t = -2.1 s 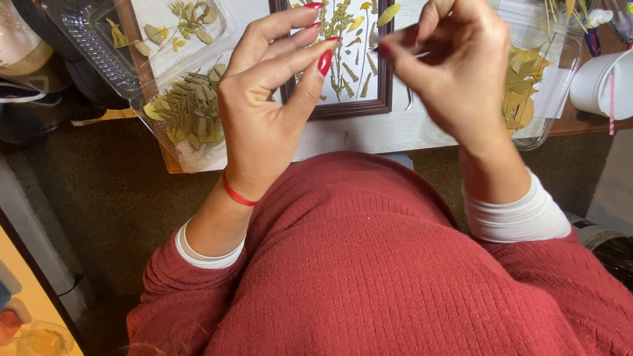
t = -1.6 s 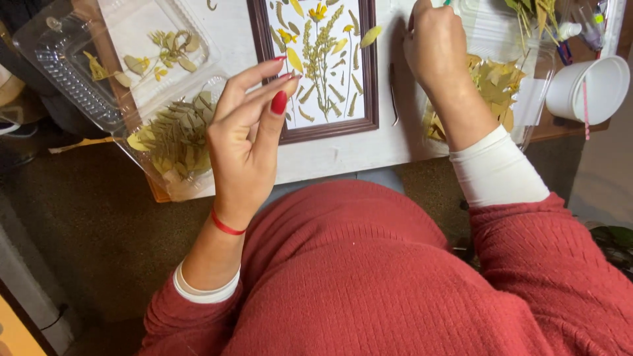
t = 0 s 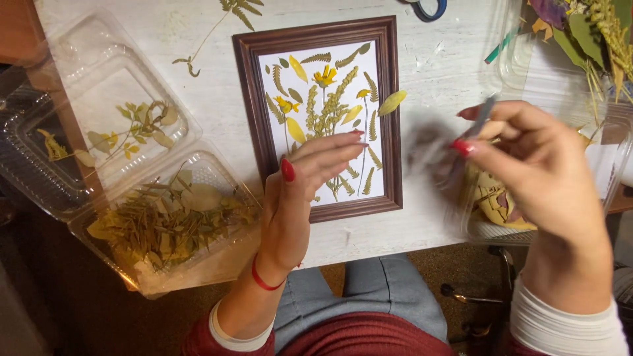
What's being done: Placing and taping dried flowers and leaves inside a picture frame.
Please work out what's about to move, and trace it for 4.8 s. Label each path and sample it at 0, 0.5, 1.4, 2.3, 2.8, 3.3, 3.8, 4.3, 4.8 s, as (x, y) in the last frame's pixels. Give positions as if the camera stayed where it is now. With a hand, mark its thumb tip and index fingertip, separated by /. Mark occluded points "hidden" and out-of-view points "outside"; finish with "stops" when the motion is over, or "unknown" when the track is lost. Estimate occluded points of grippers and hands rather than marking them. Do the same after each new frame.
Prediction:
metal tweezers: (473, 133) (447, 73) (417, 96) (400, 84) (392, 91) (417, 89) (431, 20) (433, 3) (425, 5)
small piece of clear tape: hidden (376, 144) (364, 147) (365, 152) (361, 150) (370, 143) (387, 59) (381, 52) (373, 57)
left hand: (283, 162)/(353, 148) (301, 149)/(367, 153) (296, 153)/(359, 163) (267, 152)/(356, 164) (269, 153)/(355, 160) (267, 135)/(349, 137) (348, 99)/(341, 90) (350, 82)/(339, 73) (346, 80)/(342, 78)
right hand: (474, 146)/(474, 123) (438, 94)/(439, 84) (407, 113)/(416, 109) (407, 98)/(405, 92) (384, 124)/(397, 101) (404, 106)/(428, 93) (410, 23)/(424, 14) (395, 20)/(408, 14) (386, 26)/(404, 23)

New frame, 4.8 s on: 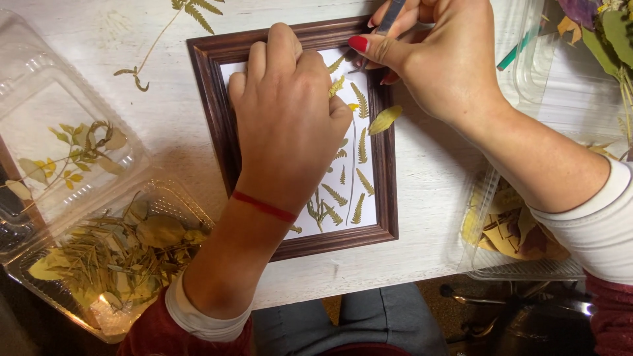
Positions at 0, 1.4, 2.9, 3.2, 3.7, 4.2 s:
metal tweezers: (386, 22) (381, 37) (373, 48) (373, 50) (372, 66) (390, 46)
dried yellow-green flower sprig: (335, 88) (328, 101) (330, 107) stops
left hand: (320, 100)/(314, 99) (330, 100)/(324, 86) (387, 147)/(337, 103) (387, 153)/(338, 105) (388, 153)/(333, 109) (389, 157)/(334, 100)
right hand: (361, 37)/(380, 32) (349, 55)/(374, 52) (352, 65)/(363, 66) (350, 70)/(365, 62) (350, 78)/(366, 74) (376, 52)/(379, 56)

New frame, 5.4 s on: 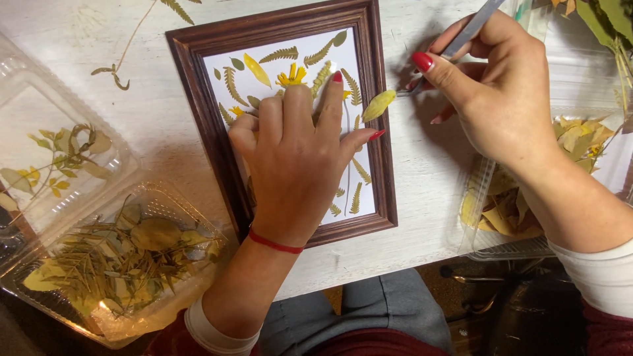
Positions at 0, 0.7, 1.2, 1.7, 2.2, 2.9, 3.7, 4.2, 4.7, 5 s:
metal tweezers: (460, 42) (449, 41) (448, 31) (399, 41) (365, 43) (358, 47) (364, 26) (364, 29) (366, 32) (365, 34)
yellow oval leaf: (379, 105) (379, 101) (380, 90) (362, 67) (333, 75) (334, 74) (332, 81) stops
dried yellow-green flower sprig: (318, 84) (318, 84) (315, 89) (317, 95) (314, 97) (317, 97) (286, 123) stops
left hand: (376, 142)/(326, 82) (329, 100)/(300, 75) (315, 104)/(302, 90) (313, 101)/(308, 92) (314, 100)/(308, 91) (319, 99)/(309, 92) (362, 145)/(340, 120) (394, 158)/(329, 100) (394, 162)/(332, 94) (393, 162)/(329, 94)
right hand: (428, 59)/(436, 46) (419, 54)/(427, 48) (421, 33)/(429, 31) (403, 7)/(401, 11) (356, 18)/(362, 34) (350, 22)/(363, 27) (345, 31)/(360, 31) (349, 39)/(360, 31) (346, 35)/(358, 35) (344, 38)/(358, 35)

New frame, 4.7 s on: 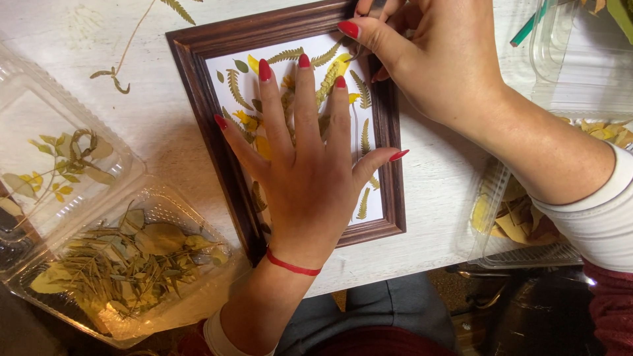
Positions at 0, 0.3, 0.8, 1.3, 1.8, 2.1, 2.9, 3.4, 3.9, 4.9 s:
metal tweezers: (374, 14) (372, 16) (429, 18) (338, 102) (347, 100) (348, 117) (327, 126) outside (442, 96) (366, 168)
yellow oval leaf: (337, 69) (336, 70) (314, 68) stops
left hand: (398, 154)/(335, 81) (397, 154)/(332, 81) (404, 164)/(334, 93) (337, 261)/(301, 232) (320, 273)/(282, 250) (331, 292)/(310, 273) (324, 296)/(310, 278) (327, 297)/(312, 275) (332, 290)/(323, 281) (346, 297)/(316, 248)
right hand: (351, 17)/(364, 16) (349, 20)/(365, 17) (416, 41)/(396, 40) (339, 123)/(328, 79) (330, 111)/(338, 96) (332, 118)/(367, 110) (319, 139)/(344, 105) (437, 35)/(429, 58) (427, 99)/(417, 108) (335, 164)/(358, 166)

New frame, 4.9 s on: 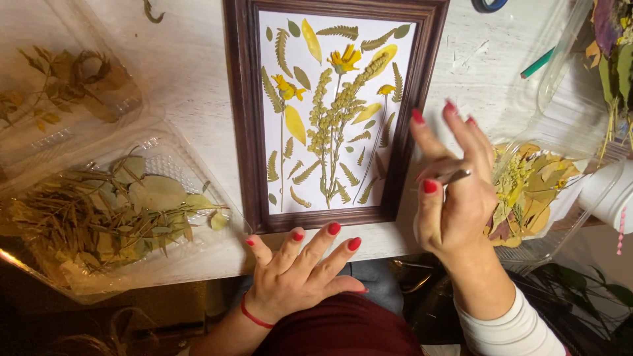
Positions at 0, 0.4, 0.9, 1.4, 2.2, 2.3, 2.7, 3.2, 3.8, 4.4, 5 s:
metal tweezers: (450, 178) (432, 202) (593, 78) outside (429, 233) (436, 246) (432, 282) (421, 295) outside (362, 307) (328, 267)
roll of tape: outside outside outside outside (373, 239) (370, 239) (365, 240) (359, 252) (363, 296) (314, 281) (293, 283)
left hand: (364, 287)/(356, 238) (368, 288)/(363, 224) (410, 234)/(388, 112) (430, 73)/(435, 8) (384, 258)/(382, 241) (378, 259)/(375, 235) (369, 263)/(373, 239) (359, 266)/(363, 238) (354, 311)/(370, 300) (317, 308)/(319, 274) (300, 307)/(292, 271)
right hand: (428, 169)/(430, 172) (423, 187)/(421, 189) (587, 64)/(589, 56) outside (381, 259)/(379, 245) (379, 259)/(388, 237) (377, 264)/(390, 251) (372, 274)/(386, 261) (372, 332)/(394, 322) (344, 303)/(366, 282) (321, 263)/(342, 247)

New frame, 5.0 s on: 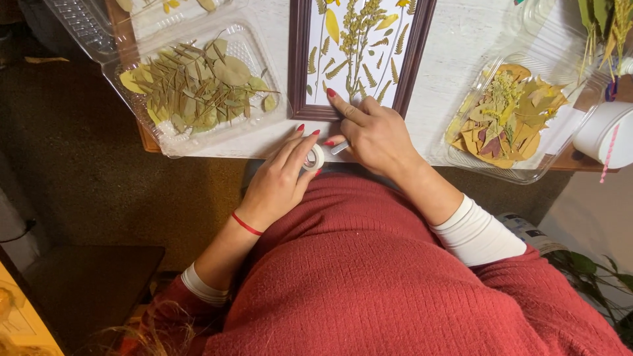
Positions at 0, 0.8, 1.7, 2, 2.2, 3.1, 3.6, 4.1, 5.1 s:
metal tweezers: (340, 147) (373, 140) (372, 76) (353, 78) (350, 78) (371, 71) (381, 75) (353, 80) (342, 81)
roll of tape: (312, 157) (310, 154) hidden hidden hidden hidden (332, 152) (324, 154) hidden
small curved fern leaf: (325, 87) (325, 87) (325, 87) (325, 87) (328, 111) (346, 110) (353, 115) (332, 119) (322, 118)
left hand: (316, 172)/(314, 133) (315, 166)/(313, 134) (344, 172)/(345, 152) (343, 166)/(342, 148) (342, 166)/(340, 148) (341, 168)/(338, 149) (335, 147)/(340, 135) (332, 161)/(329, 149) (327, 154)/(322, 144)
right hand: (335, 142)/(353, 131) (356, 126)/(371, 133) (355, 90)/(357, 77) (342, 93)/(346, 73) (340, 93)/(345, 76) (359, 84)/(369, 70) (367, 88)/(378, 75) (344, 93)/(351, 81) (332, 97)/(338, 81)

